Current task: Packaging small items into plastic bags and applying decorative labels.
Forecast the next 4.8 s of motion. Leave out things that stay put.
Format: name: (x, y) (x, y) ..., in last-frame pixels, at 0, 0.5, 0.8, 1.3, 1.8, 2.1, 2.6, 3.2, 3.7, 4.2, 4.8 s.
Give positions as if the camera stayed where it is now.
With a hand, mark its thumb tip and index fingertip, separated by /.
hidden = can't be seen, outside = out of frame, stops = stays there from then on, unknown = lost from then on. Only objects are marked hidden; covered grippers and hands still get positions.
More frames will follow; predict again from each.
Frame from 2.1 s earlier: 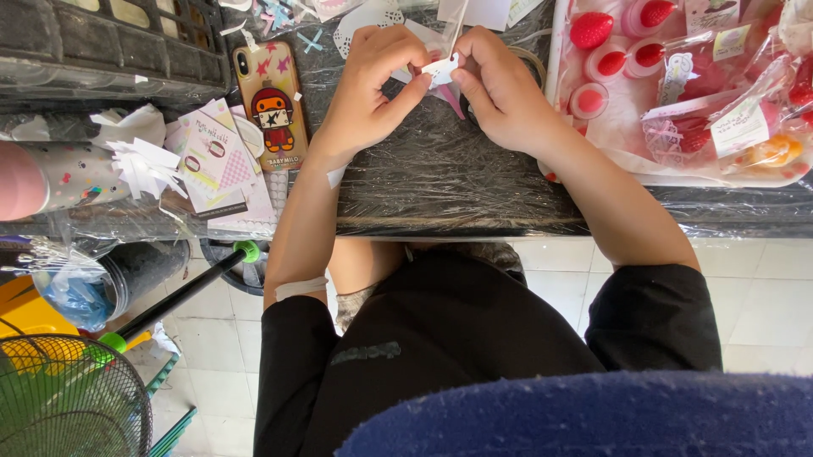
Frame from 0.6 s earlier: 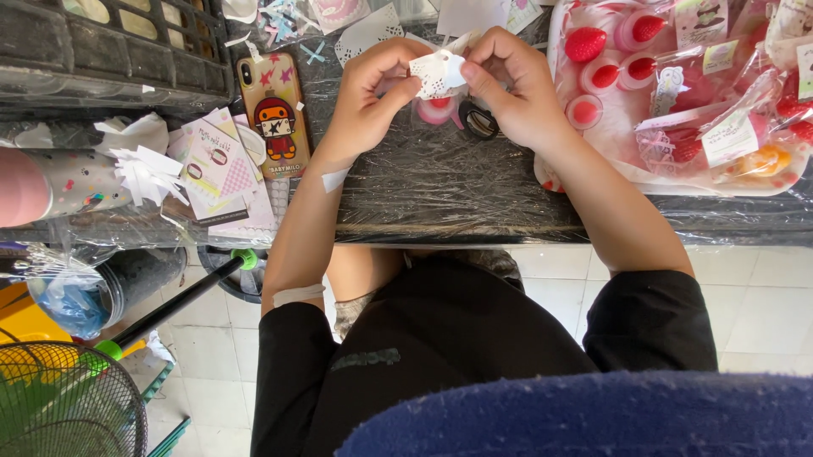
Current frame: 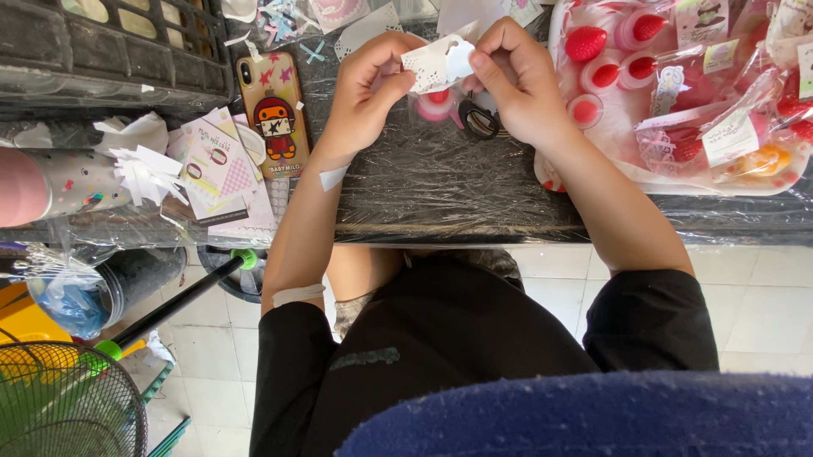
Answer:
clear bag with white doily header and strawberry item: (432, 81) (430, 78) (430, 77) (429, 74) (421, 66) (417, 63) (380, 45) (356, 31) (367, 34) (423, 64) (425, 101)
white backing paper strip: (460, 61) (463, 57) (465, 54) (468, 49) (479, 34) (478, 31) (517, 4) (494, 6) (483, 28) hidden hidden
left hand: (411, 76)/(420, 65) (408, 73)/(412, 68) (408, 72)/(410, 67) (405, 68)/(409, 61) (389, 61)/(401, 50) (384, 55)/(396, 45) (336, 34)/(351, 19) (307, 17)/(315, 17) (321, 18)/(331, 14) (385, 54)/(388, 57) (401, 133)/(402, 92)
right hand: (475, 56)/(481, 60) (482, 50)/(486, 55) (485, 47)/(489, 52) (491, 43)/(493, 46) (508, 27)/(512, 31) (508, 24)/(511, 27) outside (505, 25)/(512, 20) (486, 55)/(496, 19) (476, 63)/(480, 36) (461, 79)/(463, 69)

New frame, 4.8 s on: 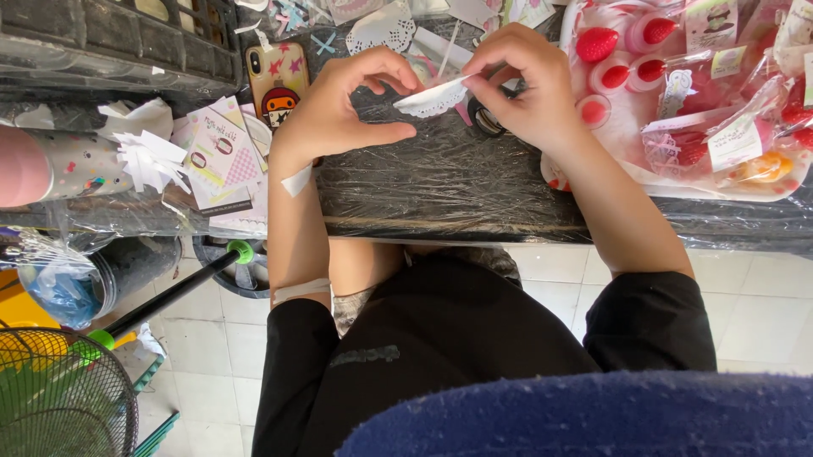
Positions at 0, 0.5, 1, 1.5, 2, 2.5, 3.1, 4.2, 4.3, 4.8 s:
clear bag with white doily header and strawberry item: (433, 98) (435, 112) (429, 103) (431, 122) (418, 117) (417, 118) (426, 127) (425, 123) (424, 121) (416, 111)
left hand: (409, 129)/(412, 88) (436, 113)/(430, 65) (421, 99)/(402, 92) (418, 100)/(419, 92) (399, 86)/(403, 78) (406, 88)/(397, 82) (409, 109)/(408, 91) (398, 108)/(395, 82) (395, 103)/(393, 75) (376, 104)/(366, 62)
right hand: (469, 77)/(473, 67) (462, 90)/(460, 79) (452, 105)/(453, 85) (453, 100)/(448, 94) (453, 95)/(451, 82) (447, 100)/(445, 93) (454, 97)/(451, 82) (455, 90)/(453, 82) (453, 89)/(454, 83) (462, 81)/(461, 58)

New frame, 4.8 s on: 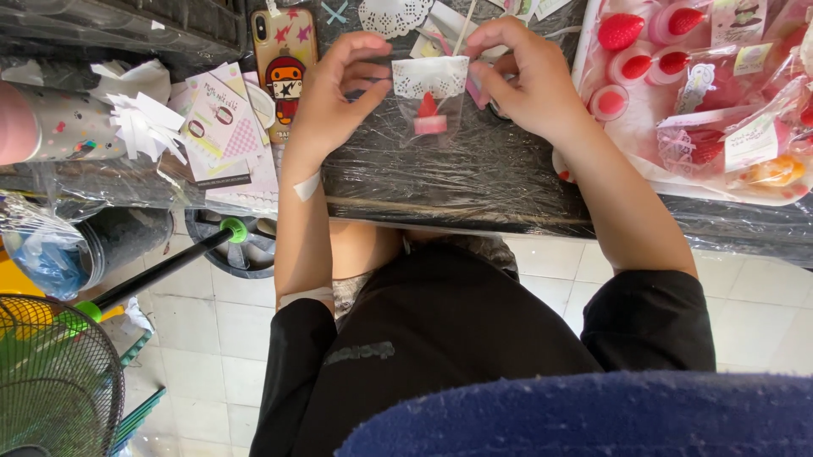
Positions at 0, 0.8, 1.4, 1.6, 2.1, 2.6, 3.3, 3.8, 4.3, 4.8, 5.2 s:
clear bag with white doily header and strawberry item: (429, 96) (420, 100) (424, 106) (424, 106) (434, 127) (431, 116) stops
roll of white tape: (545, 69) (545, 69) (545, 69) (545, 69) (537, 90) (572, 50) (469, 149) (485, 167) (507, 117) (500, 128) (514, 134)
black-handled scissors: (493, 96) (493, 96) (493, 96) (493, 96) (493, 96) (501, 89) (482, 90) (457, 91) stops
left hand: (386, 87)/(379, 42) (219, 107)/(214, 92) (280, 118)/(271, 103) (319, 101)/(311, 84) (447, 92)/(450, 76) (495, 127)/(496, 104) (425, 115)/(446, 97) (458, 146)/(474, 126) (423, 97)/(417, 91) (455, 120)/(447, 111) (431, 107)/(424, 68)
right hand: (477, 68)/(478, 44) (484, 54)/(468, 46) (450, 98)/(445, 76) (516, 22)/(510, 12) (577, 66)/(560, 44) (581, 32)/(603, 10) (444, 161)/(431, 135) (457, 175)/(447, 146) (477, 119)/(499, 99) (489, 120)/(496, 108) (481, 104)/(481, 98)

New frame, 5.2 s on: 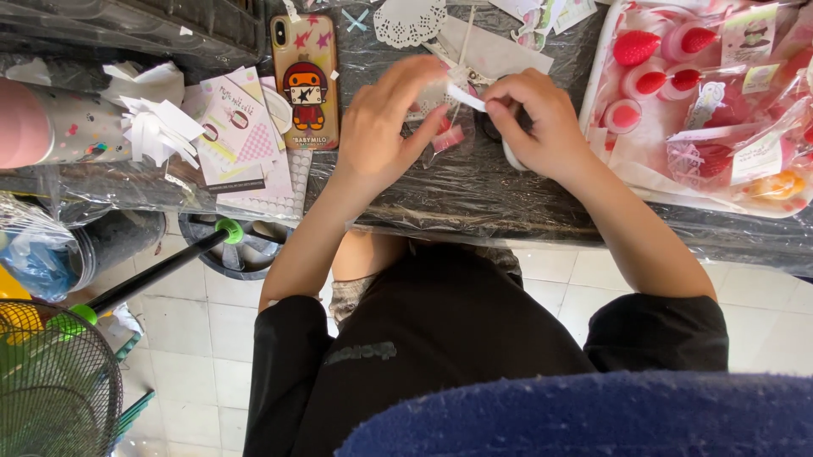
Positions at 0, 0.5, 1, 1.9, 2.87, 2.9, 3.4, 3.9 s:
roll of white tape: (520, 140) (525, 122) (507, 120) (499, 121) (496, 120) (496, 120) (498, 121) (503, 117)
left hand: (444, 110)/(440, 71) (407, 108)/(399, 71) (408, 104)/(405, 64) (413, 105)/(411, 68) (422, 108)/(414, 71) (421, 107)/(414, 71) (417, 100)/(410, 68) (413, 100)/(411, 71)
right hand: (488, 110)/(489, 103) (464, 102)/(471, 98) (456, 102)/(461, 101) (451, 95)/(462, 90) (447, 94)/(465, 92) (447, 94)/(465, 92) (451, 92)/(468, 92) (456, 85)/(487, 69)

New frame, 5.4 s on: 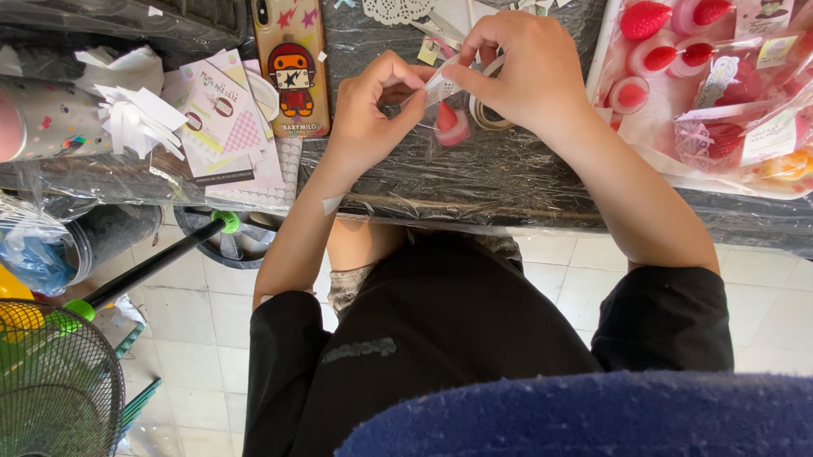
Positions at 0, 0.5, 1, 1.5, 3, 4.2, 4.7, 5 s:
clear bag with white doily header and strawberry item: (446, 105) (439, 107) (439, 109) (438, 111) (436, 122) (429, 116) (424, 111) (423, 110)
roll of white tape: (494, 96) (491, 100) (491, 97) (501, 100) (499, 105) (490, 124) stops
black-handled scissors: (450, 36) (450, 36) (450, 36) (450, 36) (450, 36) (477, 58) (481, 63) (493, 76)
left hand: (423, 92)/(412, 87) (420, 88)/(419, 59) (426, 83)/(418, 59) (424, 92)/(432, 64) (453, 109)/(452, 80) (441, 88)/(437, 77) (427, 86)/(424, 72) (427, 84)/(423, 70)
right hand: (456, 76)/(475, 69) (449, 86)/(452, 75) (459, 79)/(473, 73) (466, 92)/(484, 79) (468, 100)/(473, 85) (479, 98)/(495, 69) (498, 96)/(510, 43) (513, 109)/(508, 50)

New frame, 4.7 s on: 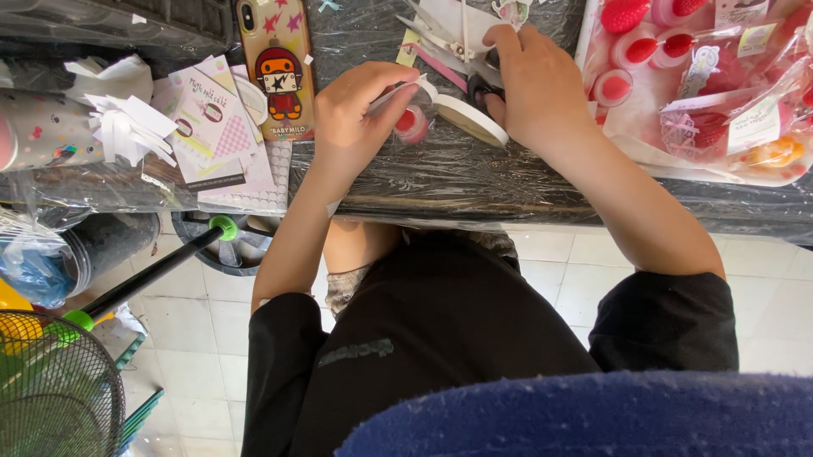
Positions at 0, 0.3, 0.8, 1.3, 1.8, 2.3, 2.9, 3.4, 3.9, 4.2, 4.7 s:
roll of white tape: (471, 121) (471, 121) (471, 121) (473, 98) (471, 99) (470, 102) (471, 110) stops
black-handled scissors: (467, 62) (479, 74) (508, 93) (554, 72) (515, 89) (509, 83) (515, 90) (515, 88) (515, 99) stops
left hand: (413, 87)/(408, 73) (412, 85)/(407, 71) (413, 87)/(409, 71) (407, 84)/(401, 67) (410, 83)/(403, 67) (417, 83)/(410, 70) (421, 108)/(438, 80) (429, 100)/(441, 84) (429, 96)/(435, 86) (430, 99)/(440, 91) (427, 94)/(433, 85)
right hand: (486, 94)/(495, 41) (501, 106)/(492, 48) (538, 119)/(506, 42) (594, 109)/(580, 52) (565, 123)/(545, 77) (561, 117)/(538, 70) (571, 116)/(544, 75) (567, 118)/(542, 73) (565, 133)/(547, 79) (560, 124)/(552, 87) (565, 122)/(549, 83)

